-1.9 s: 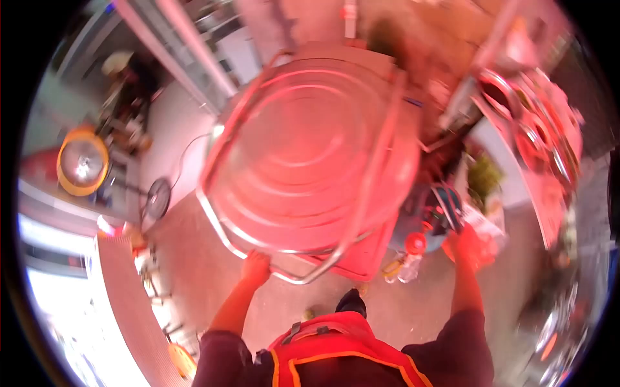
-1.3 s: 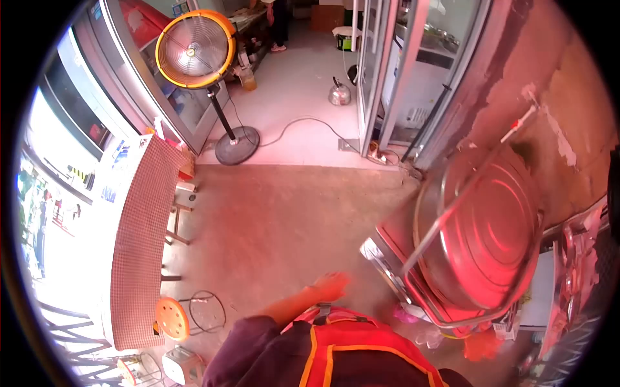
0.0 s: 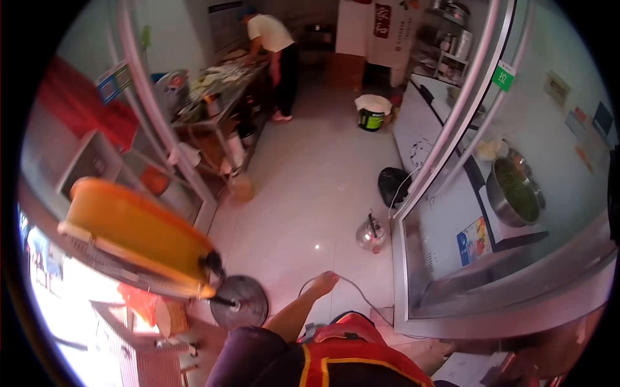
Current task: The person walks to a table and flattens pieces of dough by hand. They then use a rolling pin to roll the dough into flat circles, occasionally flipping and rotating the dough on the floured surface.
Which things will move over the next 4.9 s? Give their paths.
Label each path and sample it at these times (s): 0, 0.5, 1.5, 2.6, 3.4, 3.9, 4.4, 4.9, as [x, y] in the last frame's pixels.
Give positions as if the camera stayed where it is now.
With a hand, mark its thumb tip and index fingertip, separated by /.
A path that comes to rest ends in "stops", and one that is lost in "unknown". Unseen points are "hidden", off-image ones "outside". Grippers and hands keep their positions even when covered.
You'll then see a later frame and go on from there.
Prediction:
left hand: [336, 279]/[333, 278] [270, 204]/[269, 206] [244, 85]/[245, 87] [238, 75]/[235, 78] [237, 78]/[231, 79] [227, 79]/[226, 82] [234, 77]/[231, 76] [233, 81]/[234, 83]
right hand: [390, 321]/[391, 321] [385, 239]/[387, 241] [295, 89]/[295, 89] [240, 74]/[240, 74] [235, 76]/[230, 76] [230, 78]/[229, 80] [233, 74]/[230, 75] [228, 84]/[226, 85]

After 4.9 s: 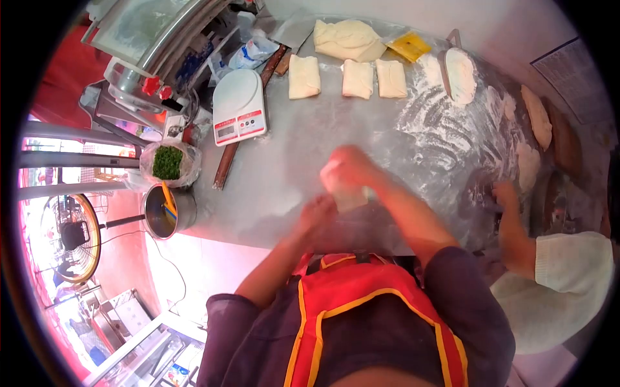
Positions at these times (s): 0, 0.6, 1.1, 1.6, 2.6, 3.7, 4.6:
piece of pale dough: [346, 190] [370, 181] [373, 181] [380, 175] [372, 165] [354, 190] [298, 135]
left hand: [330, 198]/[334, 198] [364, 162]/[358, 154] [363, 197]/[367, 180] [372, 181]/[372, 166] [375, 173]/[372, 146] [355, 181]/[347, 175] [314, 149]/[308, 125]
right hand: [333, 173]/[335, 165] [375, 158]/[377, 155] [376, 197]/[376, 183] [394, 182]/[376, 183] [396, 142]/[377, 154] [355, 173]/[362, 165] [387, 77]/[396, 81]

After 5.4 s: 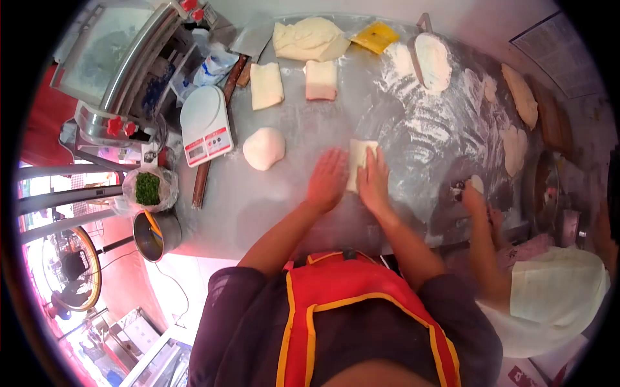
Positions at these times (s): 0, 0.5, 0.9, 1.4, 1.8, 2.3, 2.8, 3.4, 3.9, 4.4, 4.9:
piece of pale dough: [361, 164] [350, 183] [354, 175] [351, 192] [353, 183] [333, 210] [357, 187] [360, 192] [361, 194] [354, 173] [345, 163]
left hand: [345, 175]/[344, 152] [352, 175]/[350, 150] [347, 205]/[349, 179] [349, 165]/[345, 152] [345, 203]/[350, 186] [331, 218]/[336, 222] [338, 172]/[331, 165] [352, 216]/[354, 194] [353, 182]/[351, 171] [350, 175]/[350, 155] [362, 170]/[360, 144]
right hand: [361, 167]/[372, 148] [346, 166]/[355, 145] [336, 201]/[347, 172] [358, 169]/[361, 160] [352, 202]/[356, 182] [321, 198]/[319, 195] [375, 174]/[381, 174] [362, 211]/[364, 195] [381, 209]/[375, 208] [400, 180]/[378, 182] [374, 159]/[357, 171]

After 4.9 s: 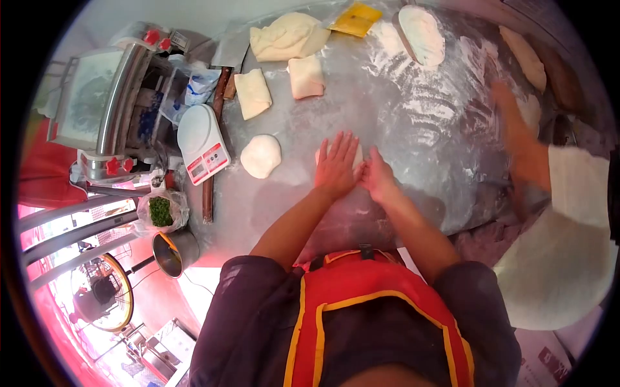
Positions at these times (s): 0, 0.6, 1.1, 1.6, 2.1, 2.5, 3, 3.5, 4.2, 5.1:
piece of pale dough: [341, 160] [340, 160] [341, 191] [349, 184] [298, 137] [298, 98] [293, 90] stops
piece of pale dough: [306, 77] [306, 77] [306, 77] [306, 77] [305, 77] [376, 83] [350, 169] [350, 176] [336, 172] [341, 182]
left hand: [361, 163]/[355, 137] [361, 162]/[351, 135] [336, 190]/[325, 178] [360, 210]/[358, 184] [323, 144]/[304, 119] [315, 99]/[302, 77] [348, 171]/[339, 147] [348, 173]/[345, 152] [343, 172]/[338, 147] [336, 156]/[332, 148]
right hand: [374, 149]/[358, 164] [358, 129]/[359, 135] [341, 178]/[343, 164] [364, 180]/[366, 169] [301, 74]/[312, 73] [382, 77]/[390, 64] [361, 166]/[372, 143] [359, 175]/[361, 173] [334, 166]/[341, 141] [351, 158]/[356, 146]

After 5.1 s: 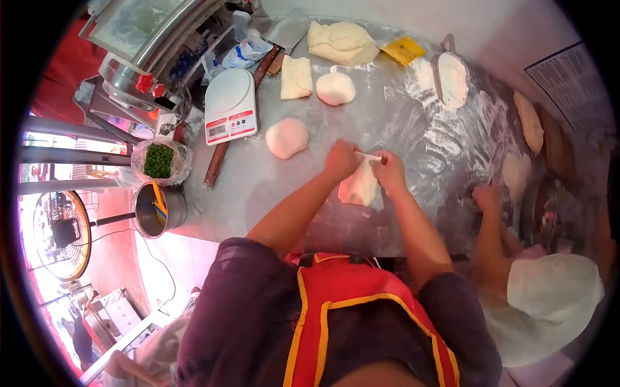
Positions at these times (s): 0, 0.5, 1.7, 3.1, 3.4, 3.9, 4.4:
piece of pale dough: [358, 182] [363, 173] [376, 179] [369, 166] [368, 163] [367, 161] [371, 185]
left hand: [361, 157]/[357, 150] [353, 191]/[358, 169] [372, 164]/[372, 155] [383, 173]/[385, 149] [383, 172]/[385, 148] [382, 171]/[383, 146] [366, 187]/[358, 170]
right hand: [371, 164]/[376, 155] [359, 187]/[364, 169] [387, 168]/[389, 159] [412, 171]/[392, 173] [402, 156]/[382, 166] [389, 136]/[385, 151] [380, 175]/[390, 166]

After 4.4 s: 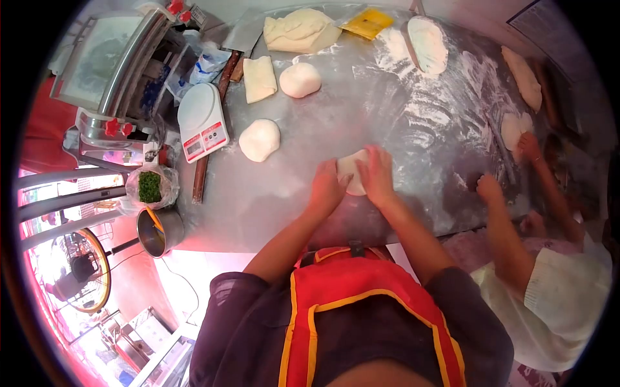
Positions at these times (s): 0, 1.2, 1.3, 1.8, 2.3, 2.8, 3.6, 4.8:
piece of pale dough: [353, 172] [300, 82] stops
piece of pale dough: [259, 79] [260, 77] [261, 76] [269, 65] [357, 157] [349, 168] [349, 164] [361, 184]
left hand: [347, 176]/[335, 160] [259, 83]/[247, 93] [265, 78]/[255, 85] [275, 78]/[268, 75] [345, 167]/[335, 152] [350, 161]/[353, 137] [340, 179]/[347, 163] [357, 163]/[355, 154]
right hand: [359, 162]/[366, 150] [386, 90]/[405, 79] [421, 102]/[441, 100] [359, 143]/[372, 118] [366, 161]/[376, 142] [343, 151]/[356, 133] [346, 181]/[351, 161] [366, 167]/[372, 156]

